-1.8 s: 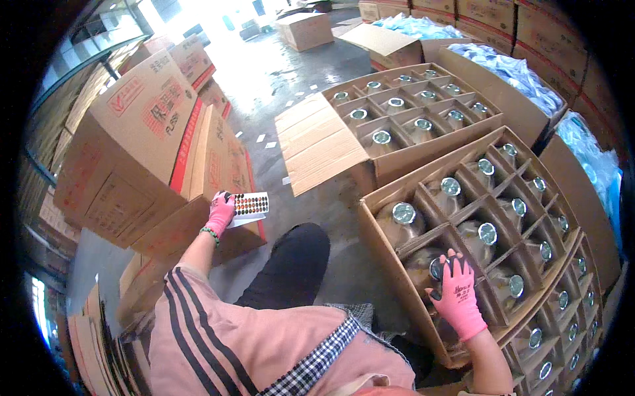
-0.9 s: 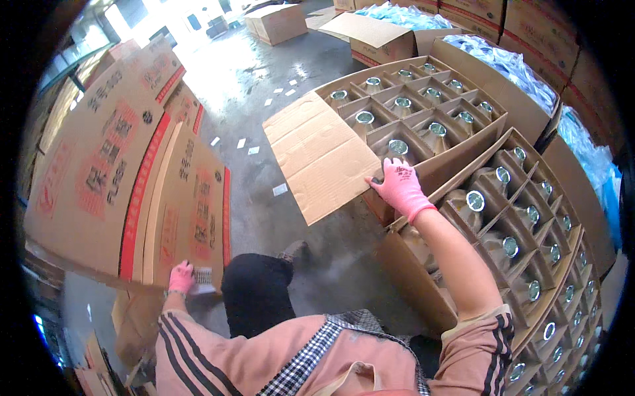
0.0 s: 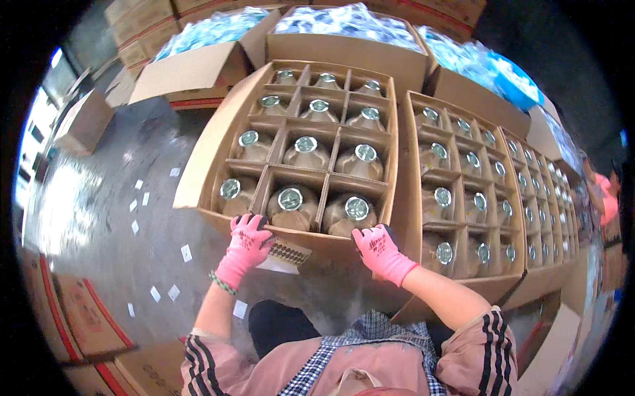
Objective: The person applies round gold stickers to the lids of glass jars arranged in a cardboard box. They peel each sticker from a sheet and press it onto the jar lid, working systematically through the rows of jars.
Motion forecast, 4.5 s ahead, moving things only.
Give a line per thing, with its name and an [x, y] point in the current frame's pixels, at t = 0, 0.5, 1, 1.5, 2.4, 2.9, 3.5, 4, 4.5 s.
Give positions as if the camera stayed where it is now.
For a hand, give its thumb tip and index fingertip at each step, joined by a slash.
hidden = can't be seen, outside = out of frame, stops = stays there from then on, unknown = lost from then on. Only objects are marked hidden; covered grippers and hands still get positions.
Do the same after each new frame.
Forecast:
sheet of round gold stickers: [285, 255] [275, 255] [267, 265] [322, 165] [274, 203] [261, 221] [266, 225] [272, 247] [273, 242]
open cardboard box of glass jars with dividers: [310, 144] [315, 143] [304, 140] [302, 143] [305, 158] stops
left hand: [270, 244]/[269, 238] [262, 240]/[263, 233] [259, 241]/[251, 229] [272, 158]/[275, 156] [253, 194]/[258, 191] [252, 211]/[258, 208] [262, 217]/[267, 214] [260, 236]/[266, 232] [260, 229]/[266, 225]
right hand: [364, 245]/[355, 231] [348, 241]/[341, 230] [339, 246]/[329, 230] [355, 251]/[356, 233] [347, 199]/[361, 184] [285, 218]/[292, 208] [284, 235]/[282, 221] [348, 232]/[349, 225] [354, 220]/[353, 202]

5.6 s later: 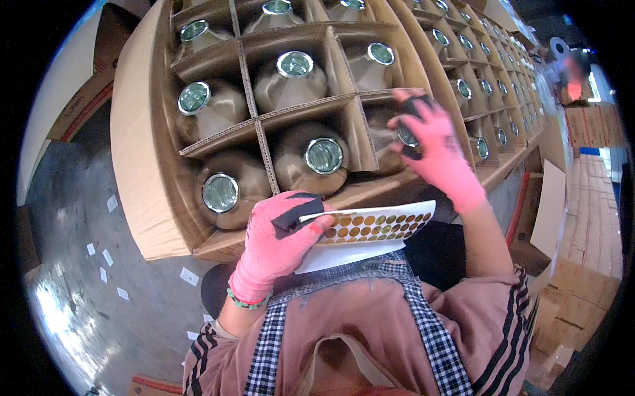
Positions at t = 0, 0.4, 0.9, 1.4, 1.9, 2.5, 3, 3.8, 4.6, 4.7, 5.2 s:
sheet of round gold stickers: [369, 231] [338, 214] [336, 215] [329, 218] [371, 266] [330, 217] [318, 218] [379, 240] [374, 233] [344, 214] [339, 195]
left hand: [329, 222]/[328, 211] [325, 216]/[327, 200] [325, 210]/[321, 198] [319, 212]/[314, 199] [356, 276]/[361, 255] [303, 214]/[302, 202] [304, 210]/[302, 201] [367, 245]/[372, 220] [362, 241]/[359, 212] [329, 213]/[320, 187] [292, 197]/[298, 181]
right hand: [406, 142]/[403, 124] [362, 209]/[368, 189] [363, 212]/[361, 189] [365, 217]/[354, 204] [325, 184]/[326, 176] [352, 206]/[357, 173] [347, 214]/[327, 197] [272, 201]/[271, 187] [225, 211]/[193, 179] [271, 203]/[248, 139] [398, 167]/[405, 135]

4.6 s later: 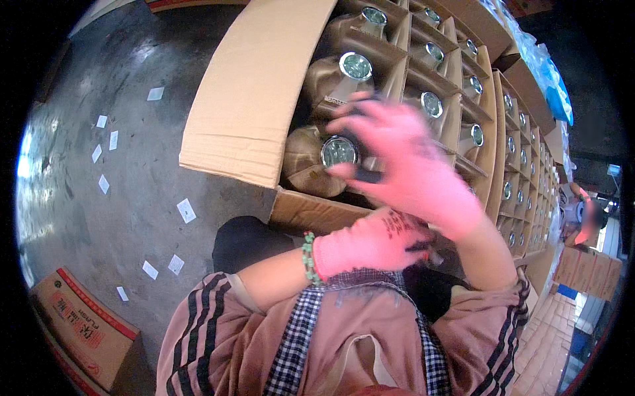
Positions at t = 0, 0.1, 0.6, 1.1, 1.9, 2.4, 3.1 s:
sheet of round gold stickers: [433, 256] [431, 230] [443, 214] [430, 232] [442, 238] [440, 236] [424, 222]
left hand: [422, 258]/[428, 236] [421, 224]/[423, 202] [421, 196]/[422, 189] [432, 221]/[426, 213] [419, 222]/[421, 210] [418, 214]/[419, 206] [416, 208]/[413, 196]
right hand: [349, 172]/[347, 126] [446, 192]/[463, 146] [477, 219]/[493, 201] [439, 232]/[450, 214] [498, 189]/[505, 182] [467, 145]/[464, 131] [434, 207]/[442, 193]

